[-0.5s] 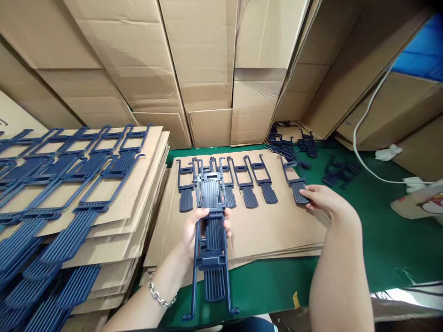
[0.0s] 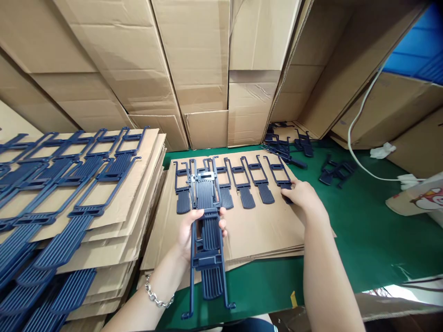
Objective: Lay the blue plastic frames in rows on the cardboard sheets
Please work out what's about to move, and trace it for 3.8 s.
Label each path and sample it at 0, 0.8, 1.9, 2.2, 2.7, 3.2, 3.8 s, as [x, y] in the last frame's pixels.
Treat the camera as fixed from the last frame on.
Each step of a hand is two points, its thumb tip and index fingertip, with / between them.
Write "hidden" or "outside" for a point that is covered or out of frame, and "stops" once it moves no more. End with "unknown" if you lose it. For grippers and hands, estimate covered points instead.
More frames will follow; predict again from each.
bunch of blue plastic frames: [207, 235] [205, 233] [203, 231] [203, 234] [202, 234] [197, 237] [200, 229]
blue plastic frame: [285, 155] [285, 155] [299, 143] [324, 176] [333, 227] [325, 223] [309, 213]
left hand: [204, 212]/[222, 214] [200, 210]/[219, 211] [200, 212]/[218, 211] [199, 211]/[217, 210] [198, 215]/[218, 213] [194, 215]/[216, 214] [198, 220]/[218, 221]
right hand: [283, 190]/[287, 184] [292, 164]/[289, 151] [299, 151]/[301, 151] [321, 162]/[308, 162] [345, 207]/[306, 190] [342, 204]/[310, 189] [324, 206]/[308, 193]

